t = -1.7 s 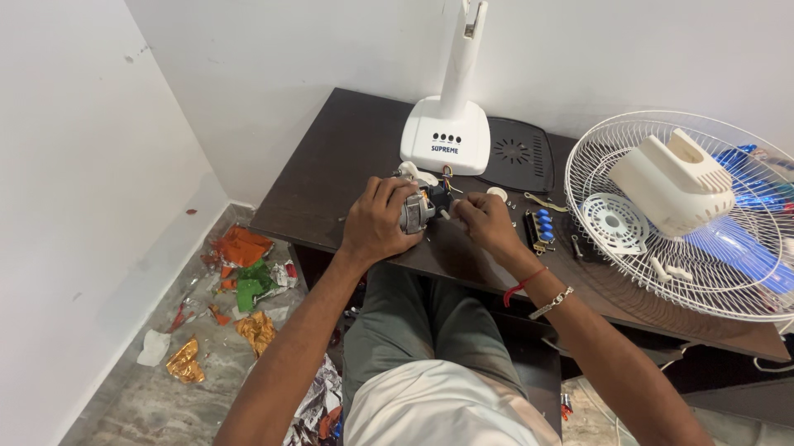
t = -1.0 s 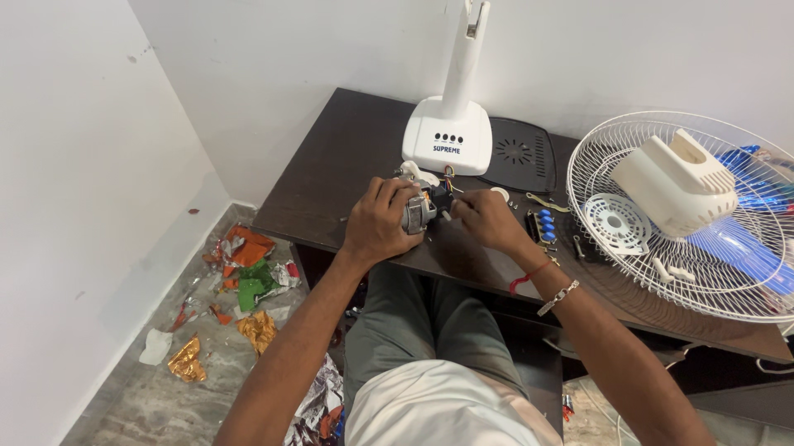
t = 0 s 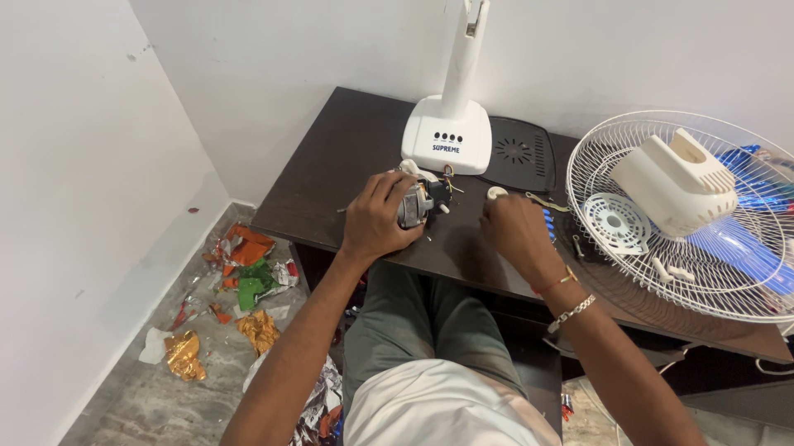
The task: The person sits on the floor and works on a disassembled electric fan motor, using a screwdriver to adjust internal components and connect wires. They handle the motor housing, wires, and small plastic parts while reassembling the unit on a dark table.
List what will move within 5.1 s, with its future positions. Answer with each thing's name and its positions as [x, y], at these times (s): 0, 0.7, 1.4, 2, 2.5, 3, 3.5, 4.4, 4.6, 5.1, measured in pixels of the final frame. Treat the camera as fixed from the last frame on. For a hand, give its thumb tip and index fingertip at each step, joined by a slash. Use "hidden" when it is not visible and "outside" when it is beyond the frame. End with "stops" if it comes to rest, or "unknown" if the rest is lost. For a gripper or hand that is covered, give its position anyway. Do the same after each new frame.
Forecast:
metal fan motor with wires: [418, 201] [415, 198] [416, 199] [417, 196] [419, 203] [421, 196] [398, 175] [420, 210] [416, 205] [415, 204]
left hand: [418, 220]/[413, 178] [415, 218]/[409, 167] [414, 218]/[410, 167] [414, 218]/[410, 166] [419, 223]/[416, 179] [428, 222]/[404, 172] [407, 197]/[372, 157] [426, 240]/[411, 204] [420, 240]/[411, 181] [422, 232]/[407, 181]
right hand: [484, 218]/[493, 220] [453, 233]/[462, 190] [437, 223]/[442, 169] [436, 220]/[463, 160] [452, 223]/[446, 187] [457, 209]/[455, 179] [433, 205]/[440, 166] [448, 197]/[451, 205] [448, 203]/[449, 201] [447, 203]/[443, 190]

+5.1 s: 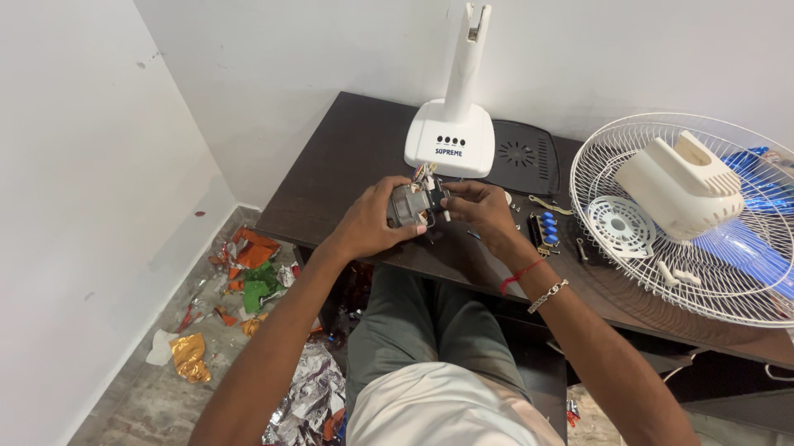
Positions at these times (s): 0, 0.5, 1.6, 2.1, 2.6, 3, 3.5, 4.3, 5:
left hand: [420, 232]/[406, 181] [414, 237]/[409, 193] [406, 228]/[405, 170] [405, 231]/[404, 170] [410, 229]/[401, 161] [424, 225]/[403, 163] [420, 222]/[406, 168] [406, 209]/[393, 163] [422, 224]/[402, 168]
right hand: [446, 203]/[442, 190] [440, 220]/[449, 178] [445, 210]/[443, 183] [448, 191]/[441, 184] [476, 200]/[477, 193] [495, 247]/[501, 246] [511, 238]/[517, 234] [482, 233]/[488, 222] [506, 224]/[495, 204]

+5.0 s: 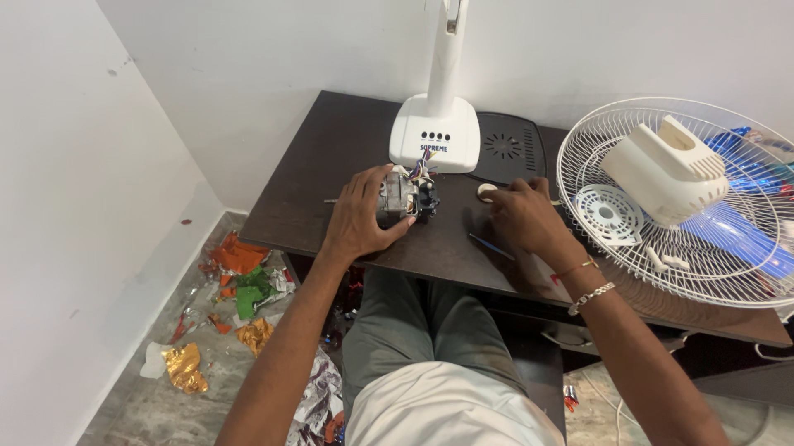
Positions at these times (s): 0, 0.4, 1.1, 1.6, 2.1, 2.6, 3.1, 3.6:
round white plastic gear: [486, 191] [486, 191] [486, 191] [486, 191] [488, 190] [447, 194] [433, 192] [443, 201]
left hand: [410, 222]/[386, 167] [410, 222]/[390, 180] [399, 225]/[398, 176] [410, 227]/[396, 178] [409, 224]/[393, 181] [401, 227]/[397, 185] [388, 227]/[409, 189] [396, 230]/[413, 189]
right hand: [494, 217]/[483, 198] [493, 214]/[486, 204] [438, 192]/[436, 184] [493, 180]/[493, 173] [484, 200]/[487, 176] [452, 216]/[425, 181] [438, 207]/[414, 171] [451, 218]/[432, 173]

